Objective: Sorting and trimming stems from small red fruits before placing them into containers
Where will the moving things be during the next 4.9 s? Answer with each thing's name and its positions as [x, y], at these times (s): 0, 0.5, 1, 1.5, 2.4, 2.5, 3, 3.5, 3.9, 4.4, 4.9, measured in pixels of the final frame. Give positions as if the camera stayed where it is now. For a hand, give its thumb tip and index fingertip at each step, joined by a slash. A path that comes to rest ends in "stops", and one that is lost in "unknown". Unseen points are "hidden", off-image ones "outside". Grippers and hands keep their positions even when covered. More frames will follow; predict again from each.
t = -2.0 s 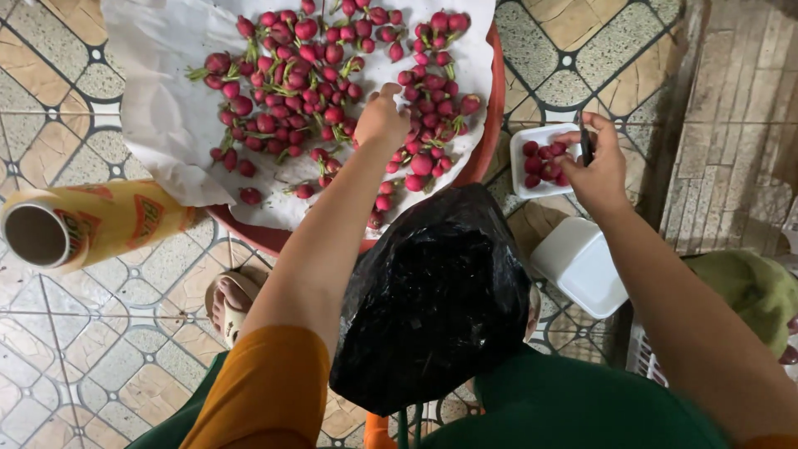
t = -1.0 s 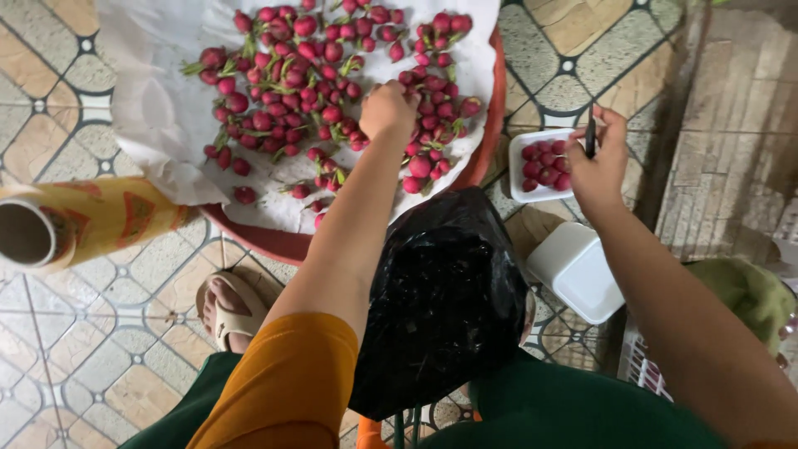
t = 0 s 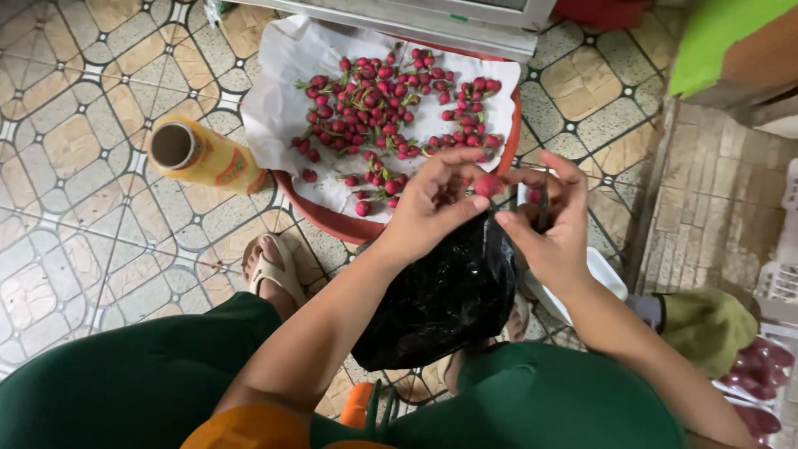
black-handled knife: [542, 206] [544, 195] [571, 171] [549, 173] [580, 180] [578, 180] [577, 182] [601, 167] [568, 243] [454, 413] [460, 387]
small red radish: [487, 186] [509, 187] hidden hidden hidden hidden hidden hidden hidden hidden hidden
large red radish: hidden hidden hidden hidden hidden hidden hidden hidden [392, 172] [391, 263] [398, 277]
left hand: [490, 208]/[482, 152] [504, 198]/[508, 161] [388, 110]/[381, 103] [366, 146]/[367, 138] [377, 145]/[387, 130] [375, 151]/[386, 133] [373, 151]/[387, 146] [364, 125]/[371, 116] [420, 196]/[408, 160] [416, 261]/[415, 261] [409, 315]/[408, 257]
right hand: [499, 214]/[546, 158] [502, 204]/[537, 160] [562, 182]/[581, 162] [566, 179]/[550, 156] [582, 192]/[586, 161] [581, 193]/[583, 159] [580, 195]/[583, 161] [592, 168]/[608, 157] [541, 178]/[521, 164] [469, 353]/[442, 371] [460, 346]/[455, 316]

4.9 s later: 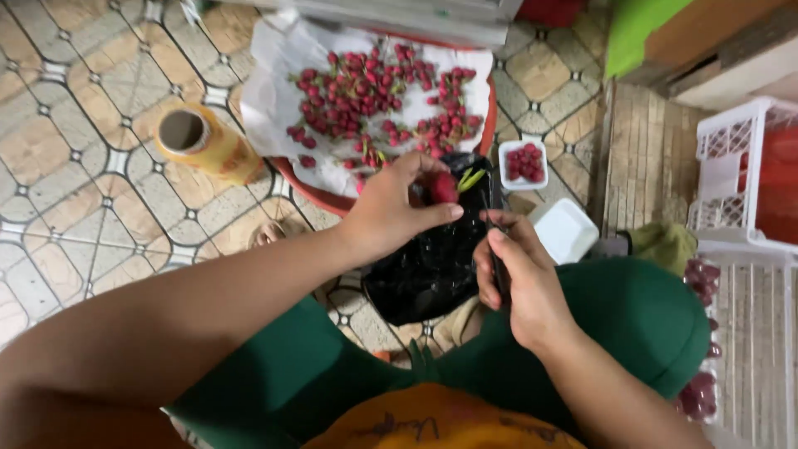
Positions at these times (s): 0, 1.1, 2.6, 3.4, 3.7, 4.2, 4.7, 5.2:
black-handled knife: [499, 266] [479, 250] [484, 298] [508, 255] [508, 258] [531, 270] [689, 127] [560, 114]
large red radish: [443, 187] [448, 204] [453, 253] [463, 245] [465, 254] [503, 235] [651, 69] [546, 127]
left hand: [457, 211]/[445, 173] [461, 227]/[451, 191] [469, 275]/[449, 250] [469, 258]/[463, 224] [469, 271]/[467, 226] [461, 201]/[450, 189] [431, 183]/[431, 174] [415, 95]/[423, 95]
right hand: [497, 233]/[487, 216] [476, 246]/[468, 220] [474, 261]/[465, 238] [471, 267]/[503, 219] [467, 272]/[504, 218] [520, 253]/[523, 206] [673, 71]/[689, 45] [544, 126]/[561, 107]

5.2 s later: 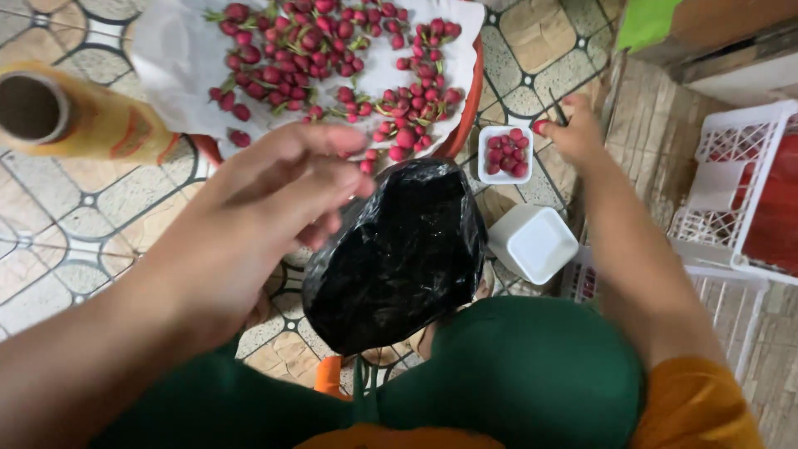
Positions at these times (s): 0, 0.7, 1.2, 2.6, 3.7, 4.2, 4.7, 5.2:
black-handled knife: [560, 114] [534, 137] hidden [556, 193] [573, 195] [611, 149] [606, 132] [602, 130]
large red radish: [541, 127] [520, 147] hidden hidden hidden hidden hidden hidden
empty white foam tray: [542, 244] [542, 244] [542, 244] [543, 247] [570, 243] [559, 181] stops
left hand: [350, 175]/[370, 149] [350, 145]/[371, 142] [353, 149]/[376, 144] [368, 155]/[384, 154] [372, 151]/[388, 154] [385, 213]/[384, 213] [301, 36]/[305, 39] [302, 62]/[308, 51]
right hand: [539, 127]/[562, 102] [518, 150]/[539, 127] [539, 160]/[554, 146] [555, 223]/[551, 193] [571, 213]/[564, 181] [599, 162]/[624, 140] [596, 138]/[620, 117] [591, 137]/[612, 113]

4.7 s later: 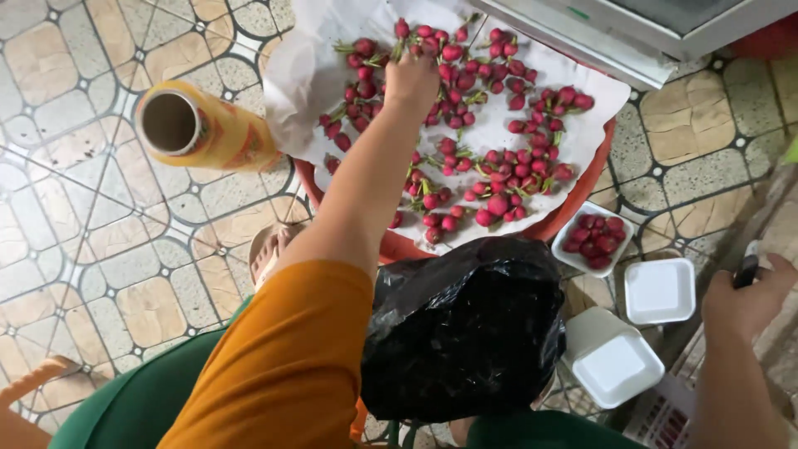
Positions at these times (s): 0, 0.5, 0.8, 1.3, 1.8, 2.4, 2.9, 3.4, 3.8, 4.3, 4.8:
black-handled knife: [747, 267] [742, 263] [743, 266] [726, 261] [749, 276] outside outside outside outside outside outside
small oval red radish: hidden hidden hidden hidden hidden hidden [476, 445] [429, 387] [443, 416] [453, 438] [449, 440]
left hand: [422, 84]/[424, 86] [416, 109]/[425, 99] [437, 100]/[427, 97] [437, 93]/[440, 78] [422, 78]/[431, 56] [578, 335]/[594, 273] [475, 430]/[483, 407] [428, 392]/[440, 380] [427, 415]/[445, 387] [439, 448]/[463, 419] [432, 444]/[459, 422]
right hand: [731, 270]/[772, 256] [724, 265]/[763, 249] [729, 266]/[767, 249] [714, 263]/[751, 243] [730, 283]/[773, 266] outside outside outside/[498, 445] outside/[490, 444] outside/[479, 444] outside/[476, 443]

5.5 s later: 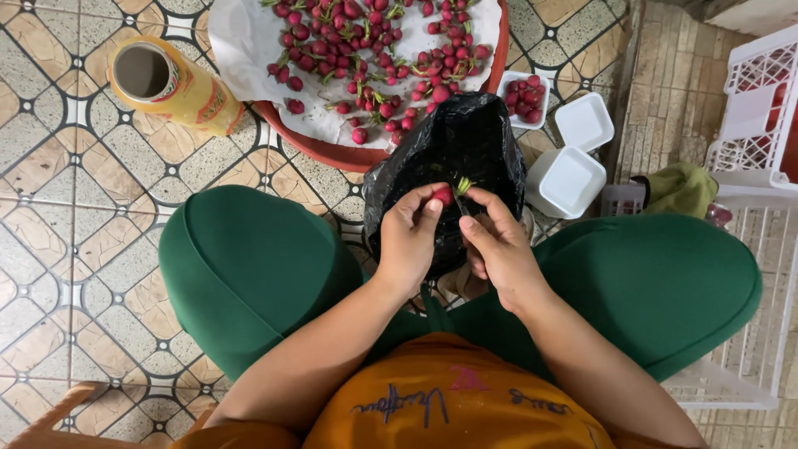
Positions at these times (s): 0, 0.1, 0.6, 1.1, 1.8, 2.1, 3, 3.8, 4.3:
black-handled knife: [464, 210] [473, 214] [518, 223] [534, 204] [537, 65] [518, 68] [522, 69] [428, 85] hidden
small oval red radish: [441, 196] [449, 205] [462, 200] [483, 205] hidden hidden hidden hidden hidden
left hand: [436, 198]/[446, 184] [443, 205]/[454, 196] [462, 210]/[444, 169] [483, 220]/[449, 160] [464, 198]/[462, 184] [463, 185]/[463, 174] [460, 184]/[460, 174] [446, 182]/[445, 173] [446, 190]/[442, 177]
right hand: [466, 219]/[466, 195] [470, 216]/[467, 197] [490, 213]/[511, 182] [491, 218]/[513, 159] [536, 79]/[536, 45] [536, 71]/[515, 51] [531, 76]/[523, 50] [430, 95]/[434, 65] [440, 63]/[454, 28]

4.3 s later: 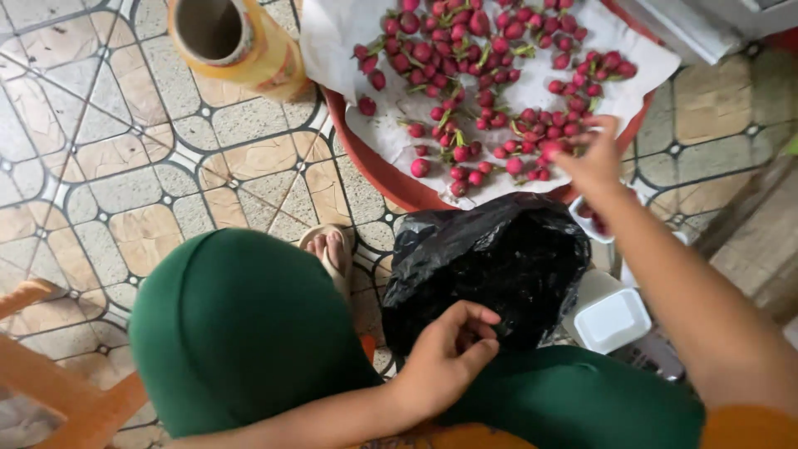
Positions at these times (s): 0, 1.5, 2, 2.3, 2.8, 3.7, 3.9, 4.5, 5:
black-handled knife: hidden [748, 281] [623, 235] [585, 221] [583, 217] hidden hidden hidden hidden
round red radish: [552, 151] [706, 280] [610, 209] hidden hidden hidden hidden hidden hidden
white foam tray of radishes: [596, 217] [596, 217] [596, 217] [613, 199] [613, 197] [607, 202] [606, 202] [604, 204] [613, 206]
left hand: [495, 343]/[497, 323] [511, 381]/[521, 361] [496, 326]/[498, 316] [499, 317]/[502, 306] [503, 315]/[504, 303] [574, 200]/[565, 205] [575, 197]/[569, 198] [575, 190]/[570, 194] [607, 209]/[597, 195]
right hand: [549, 153]/[585, 124] [708, 304]/[749, 246] [594, 223]/[618, 192] [591, 235]/[590, 208] [598, 233]/[587, 202] [630, 227]/[643, 217] [620, 238]/[634, 223] [610, 224]/[619, 212] [624, 216]/[631, 207]

